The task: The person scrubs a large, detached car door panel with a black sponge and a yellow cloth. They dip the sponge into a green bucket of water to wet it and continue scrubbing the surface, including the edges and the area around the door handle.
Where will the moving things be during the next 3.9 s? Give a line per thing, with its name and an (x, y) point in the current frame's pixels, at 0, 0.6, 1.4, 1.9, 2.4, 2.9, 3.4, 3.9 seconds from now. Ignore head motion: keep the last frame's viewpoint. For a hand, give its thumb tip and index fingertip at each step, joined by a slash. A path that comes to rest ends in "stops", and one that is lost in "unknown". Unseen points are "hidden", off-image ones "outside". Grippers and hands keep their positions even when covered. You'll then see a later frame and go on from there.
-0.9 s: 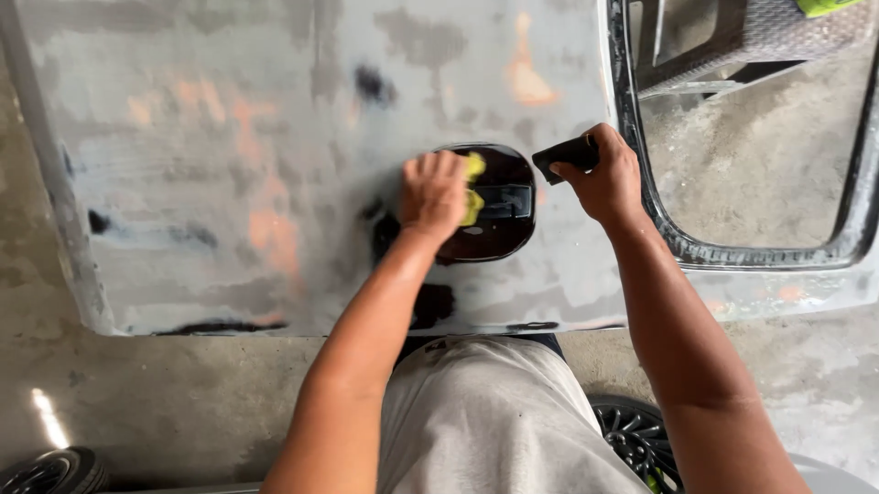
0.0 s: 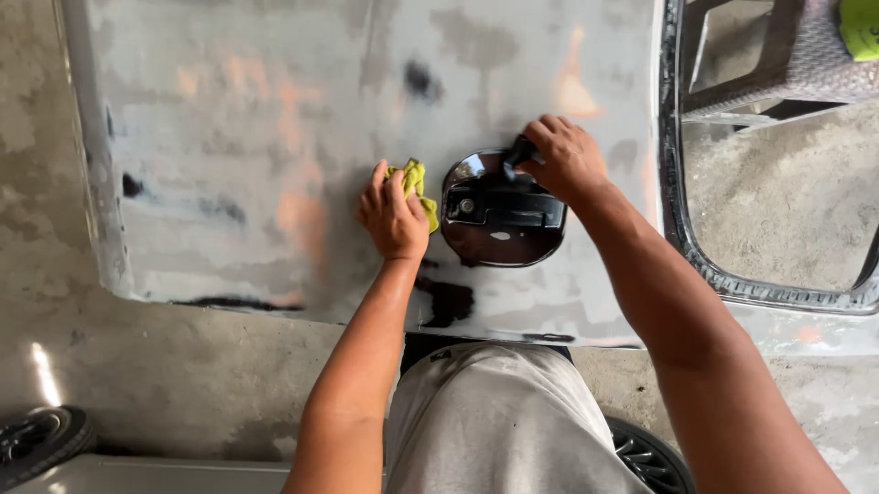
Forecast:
yellow cloth: (415, 192) (416, 192) (423, 188) (521, 181) (419, 204) (412, 207) (328, 216) (266, 220)
black sponge: (521, 154) (467, 152) (567, 151) (603, 180) (496, 150) (502, 145) (426, 154) (392, 142)
left hand: (412, 191)/(400, 171) (409, 192)/(396, 169) (420, 187)/(412, 164) (516, 176)/(522, 166) (412, 202)/(403, 183) (408, 209)/(395, 186) (329, 220)/(309, 195) (265, 226)/(254, 198)
right hand: (521, 169)/(530, 141) (473, 167)/(477, 136) (559, 169)/(580, 145) (592, 189)/(624, 179) (495, 168)/(506, 136) (496, 166)/(511, 136) (437, 169)/(430, 154) (381, 178)/(380, 148)

